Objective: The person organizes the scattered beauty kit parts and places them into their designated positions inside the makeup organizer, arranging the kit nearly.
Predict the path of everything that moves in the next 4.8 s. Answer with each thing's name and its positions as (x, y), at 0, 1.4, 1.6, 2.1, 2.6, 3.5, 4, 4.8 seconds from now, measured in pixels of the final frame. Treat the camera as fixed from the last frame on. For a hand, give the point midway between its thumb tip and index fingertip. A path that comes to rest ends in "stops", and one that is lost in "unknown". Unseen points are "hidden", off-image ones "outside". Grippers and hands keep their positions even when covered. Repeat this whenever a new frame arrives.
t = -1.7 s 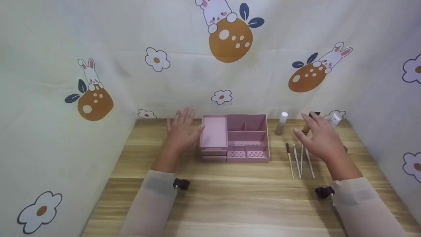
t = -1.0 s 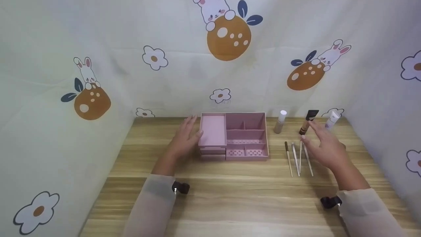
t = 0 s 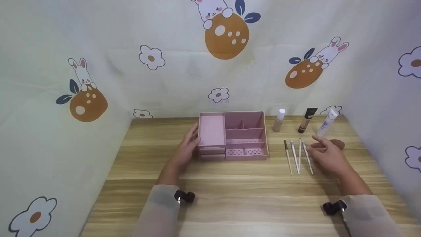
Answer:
white makeup brush: (308, 158) (308, 158) (309, 157) (310, 154) (307, 144) (275, 130) (253, 127) (225, 123)
right hand: (307, 143) (304, 158) (306, 158) (307, 155) (304, 146) (272, 133) (250, 128) (223, 124)

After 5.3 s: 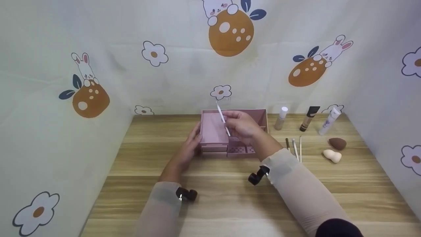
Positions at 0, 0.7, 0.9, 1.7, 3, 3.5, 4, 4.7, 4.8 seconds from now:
white makeup brush: (224, 120) (209, 122) (207, 124) (204, 127) (216, 128) stops
right hand: (220, 121) (205, 122) (204, 123) (202, 122) (243, 126) (274, 129) (292, 134) (300, 142) (301, 142)

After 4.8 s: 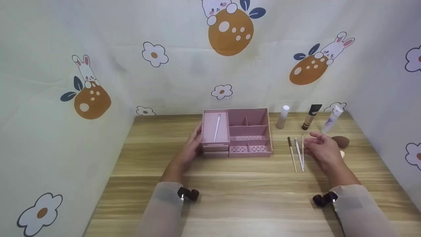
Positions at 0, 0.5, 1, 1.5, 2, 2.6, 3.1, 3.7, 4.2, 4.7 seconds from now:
thin white makeup brush: (303, 152) (303, 152) (304, 152) (305, 151) (306, 151) (308, 150) (303, 142) (287, 134) (258, 125) (235, 123)
right hand: (303, 141) (303, 142) (301, 143) (301, 144) (302, 144) (303, 141) (298, 133) (283, 123) (256, 116) (232, 114)

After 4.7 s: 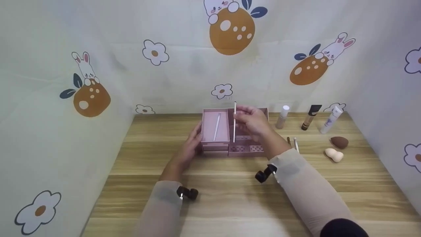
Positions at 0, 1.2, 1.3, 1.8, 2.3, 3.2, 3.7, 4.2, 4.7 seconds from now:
thin white makeup brush: (235, 122) (212, 126) (205, 126) stops
right hand: (232, 113) (214, 115) (215, 115) (219, 114) (235, 117) (270, 127) (287, 130) (297, 136) (297, 140)

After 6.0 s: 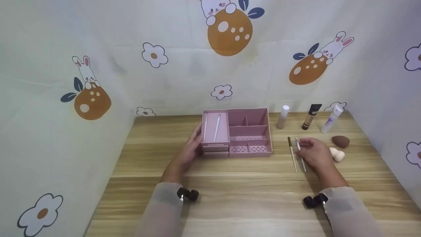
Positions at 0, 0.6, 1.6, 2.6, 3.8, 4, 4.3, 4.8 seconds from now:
white makeup brush: (301, 155) (304, 154) (299, 143) (272, 129) (230, 122) (228, 121) (224, 120) (220, 121)
right hand: (295, 148) (297, 145) (295, 136) (269, 120) (227, 114) (225, 113) (221, 113) (217, 114)

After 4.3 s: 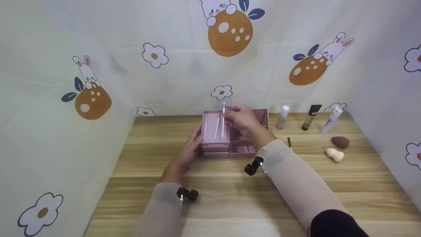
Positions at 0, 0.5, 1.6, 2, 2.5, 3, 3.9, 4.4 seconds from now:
white makeup brush: (224, 120) (220, 121) (213, 128) stops
right hand: (221, 113) (217, 115) (231, 116) (247, 116) (260, 118) (276, 125) (292, 136) (291, 140)

